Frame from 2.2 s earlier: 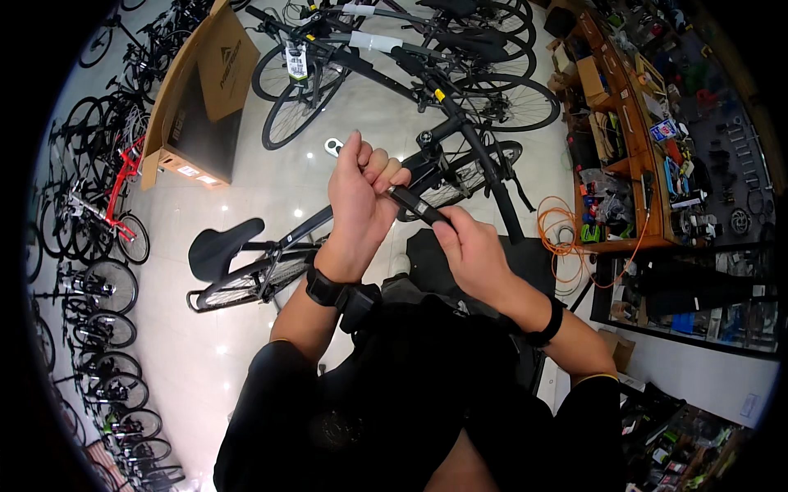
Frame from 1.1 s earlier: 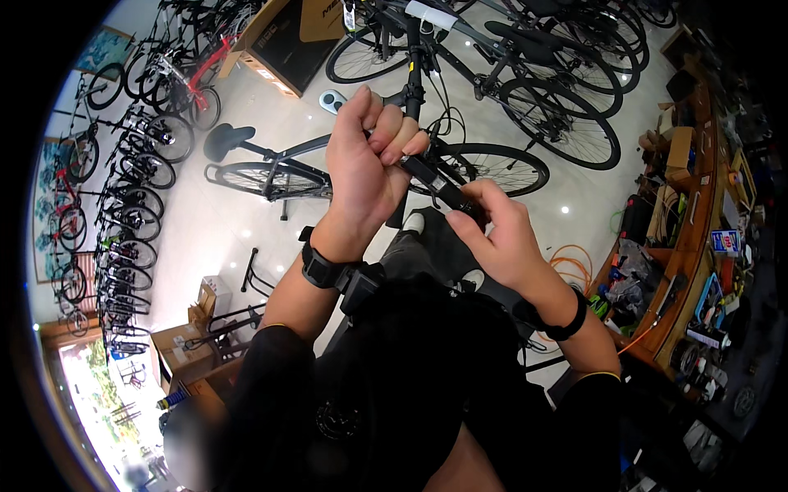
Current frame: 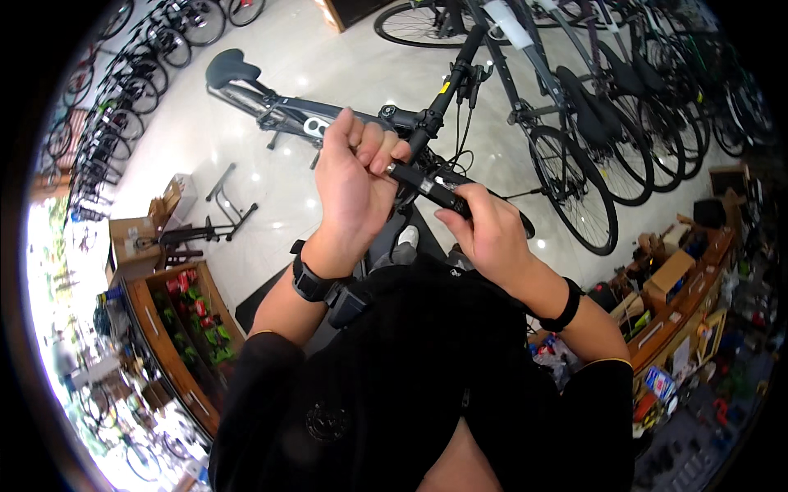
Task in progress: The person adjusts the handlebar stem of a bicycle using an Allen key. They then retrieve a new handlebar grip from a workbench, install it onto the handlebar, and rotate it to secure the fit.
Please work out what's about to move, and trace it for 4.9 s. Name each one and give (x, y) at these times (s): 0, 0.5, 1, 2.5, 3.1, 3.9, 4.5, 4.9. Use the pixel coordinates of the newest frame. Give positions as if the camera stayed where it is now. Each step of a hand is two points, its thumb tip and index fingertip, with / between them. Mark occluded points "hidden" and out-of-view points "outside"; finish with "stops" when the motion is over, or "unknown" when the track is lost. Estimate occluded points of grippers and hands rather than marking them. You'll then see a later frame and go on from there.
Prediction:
torque wrench with black handle: (396, 170) (424, 189) (424, 192) (555, 177) (611, 203) (625, 183) (613, 178) (611, 180)
left hand: (346, 108)/(352, 142) (349, 130)/(363, 178) (356, 142)/(382, 162) (341, 233)/(332, 223) (413, 277)/(398, 272) (480, 305)/(470, 303) (501, 319)/(493, 319) (502, 327)/(497, 328)
right hand: (436, 220)/(459, 202) (475, 217)/(481, 205) (481, 248)/(457, 205) (551, 161)/(562, 165) (607, 190)/(615, 190) (616, 177)/(624, 175) (602, 182)/(610, 176) (600, 187)/(607, 181)

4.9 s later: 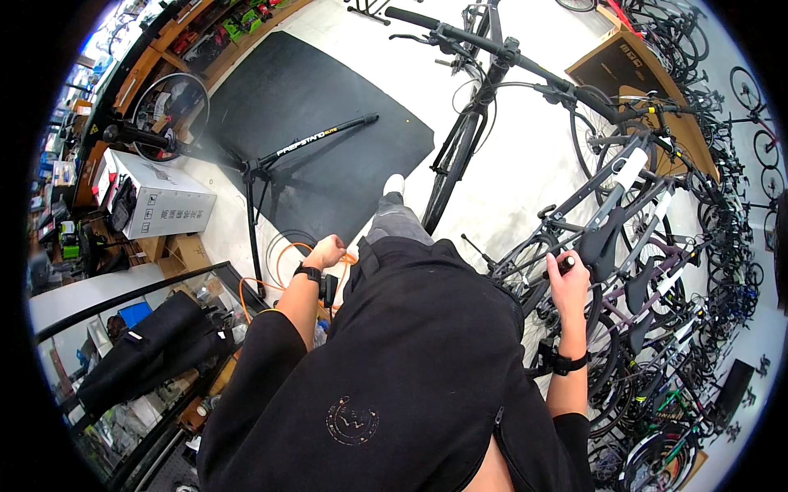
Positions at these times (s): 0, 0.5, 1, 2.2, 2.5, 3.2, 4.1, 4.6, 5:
torque wrench with black handle: (563, 266) (556, 265) (554, 258) (475, 295) (473, 296) (469, 259) (473, 199) (484, 196) (497, 213)
left hand: (343, 251)/(340, 248) (340, 253)/(338, 249) (339, 242)/(336, 241) (333, 296)/(331, 296) (330, 299)/(328, 300) (295, 294)/(294, 294) (268, 188)/(268, 188) (282, 214)/(281, 214) (292, 221)/(291, 220)
right hand: (551, 255)/(559, 264) (544, 256)/(553, 264) (542, 250)/(550, 259) (465, 293)/(476, 296) (463, 294)/(475, 297) (459, 261)/(472, 261) (461, 191)/(476, 201) (472, 187)/(489, 195) (484, 206)/(499, 215)

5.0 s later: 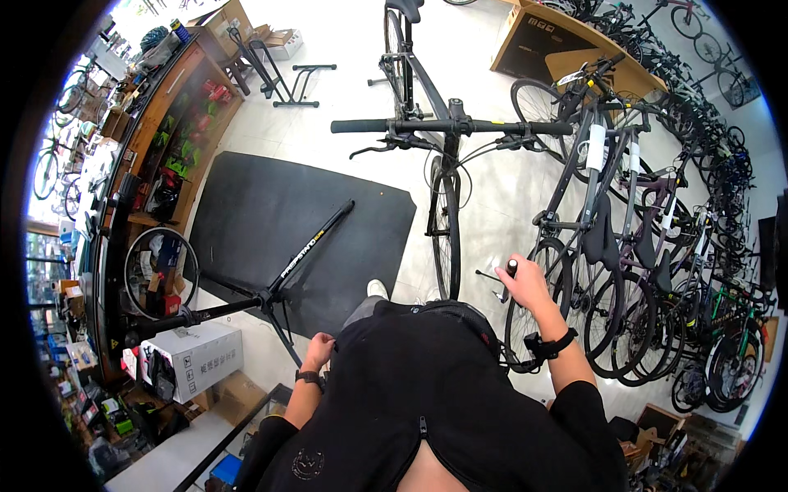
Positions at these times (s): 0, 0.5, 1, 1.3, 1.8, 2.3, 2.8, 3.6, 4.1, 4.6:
torque wrench with black handle: (510, 271) (530, 278) (530, 165) (516, 139) (520, 134) (491, 104) (517, 155) (515, 122) stops
left hand: (333, 340)/(332, 339) (341, 348)/(338, 347) (332, 284)/(329, 280) (344, 190)/(342, 180) (368, 143)/(368, 127) (365, 150)/(367, 137) (364, 150)/(366, 139) (376, 140)/(384, 117) (476, 158)/(474, 125) (475, 153)/(472, 129)
right hand: (498, 271)/(512, 270) (519, 275)/(527, 276) (551, 148)/(546, 153) (534, 120)/(532, 129) (538, 113)/(536, 125) (483, 88)/(497, 94) (545, 130)/(540, 138) (531, 98)/(531, 111) stops

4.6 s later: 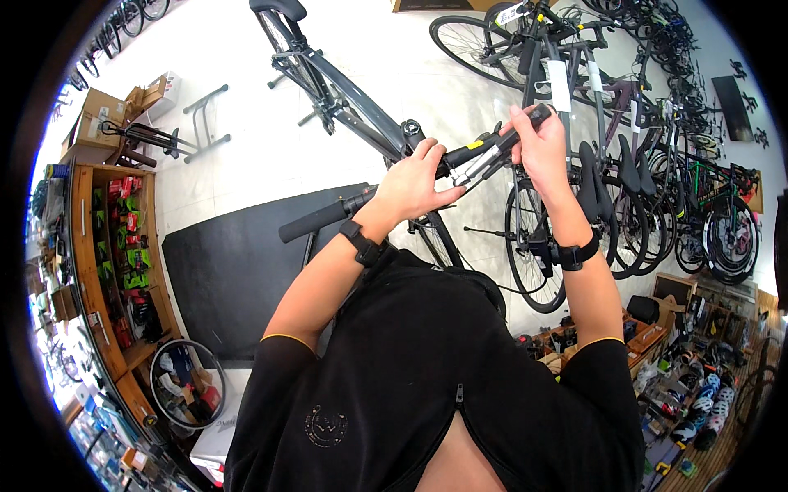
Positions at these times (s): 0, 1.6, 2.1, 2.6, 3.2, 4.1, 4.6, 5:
torque wrench with black handle: (500, 149) (464, 150) hidden hidden (504, 151) (494, 145) (487, 141) (358, 172)
right hand: (515, 105)/(514, 125) (451, 115)/(464, 99) (380, 172)/(384, 146) (390, 169)/(371, 146) (533, 119)/(539, 119) (414, 123)/(410, 101) (512, 98)/(522, 95) (354, 183)/(333, 166)

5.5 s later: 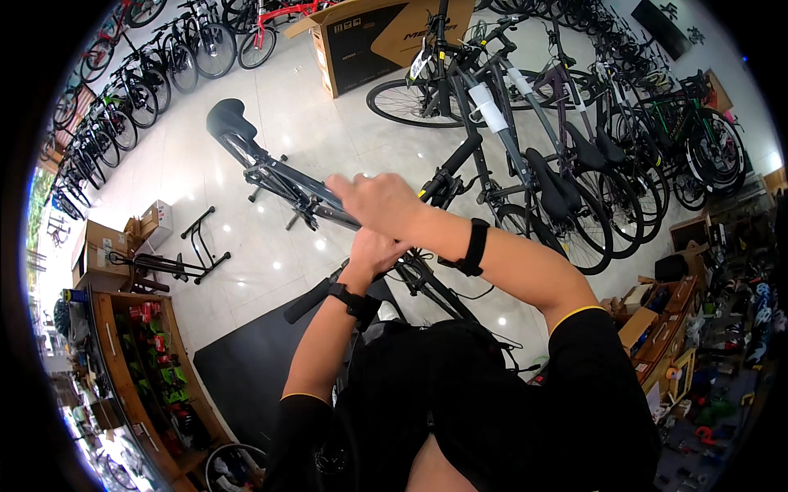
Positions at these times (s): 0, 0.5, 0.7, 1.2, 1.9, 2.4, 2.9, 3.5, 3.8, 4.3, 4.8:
torque wrench with black handle: (376, 220) (424, 185) (434, 181) hidden hidden (384, 180) (379, 203) (422, 200) (421, 195) (432, 198) (441, 200)
left hand: (412, 239)/(405, 218) (422, 233)/(397, 214) (422, 232)/(398, 212) (417, 233)/(403, 211) (423, 226)/(414, 211) (427, 223)/(408, 207) (399, 237)/(386, 219) (426, 245)/(386, 214) (424, 241)/(387, 223) (428, 232)/(397, 220) (422, 247)/(387, 231)
right hand: (353, 198)/(342, 183) (418, 140)/(425, 130) (435, 138)/(443, 133) (347, 242)/(326, 229) (358, 188)/(349, 175) (367, 169)/(366, 152) (374, 182)/(367, 167) (406, 161)/(411, 147) (408, 157)/(414, 144) (374, 213)/(364, 196) (445, 164)/(457, 157)

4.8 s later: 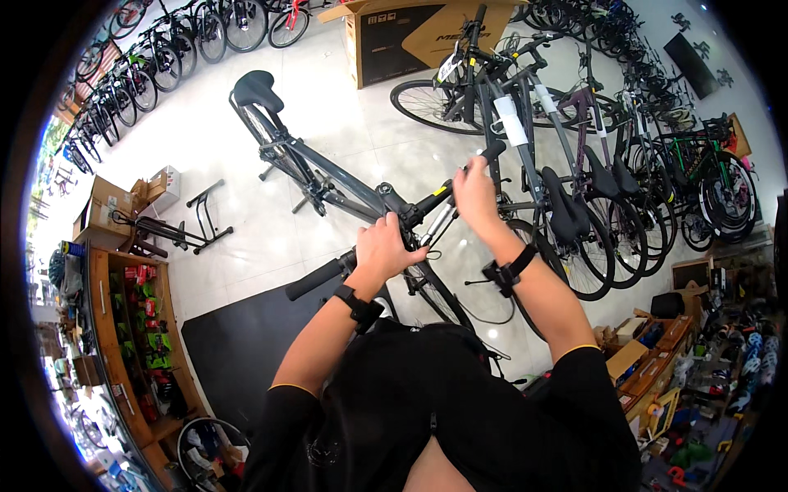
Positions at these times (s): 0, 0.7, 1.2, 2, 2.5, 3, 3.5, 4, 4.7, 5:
torque wrench with black handle: (451, 205) (441, 207) (433, 208) (425, 214) (420, 217) (449, 200) (389, 241) (427, 205) hidden hidden
left hand: (425, 250)/(392, 229) (425, 242)/(396, 221) (420, 244)/(393, 222) (422, 245)/(392, 220) (427, 242)/(394, 222) (429, 243)/(396, 224) (420, 240)/(397, 221) (425, 242)/(392, 224) (433, 238)/(403, 216) (437, 239)/(404, 216)
right hand: (459, 170)/(471, 164) (383, 201)/(379, 175) (429, 174)/(437, 165) (370, 230)/(363, 210) (405, 180)/(406, 164) (458, 161)/(463, 160) (358, 254)/(343, 243) (419, 164)/(422, 155) (379, 197)/(373, 182) (373, 224)/(362, 207)

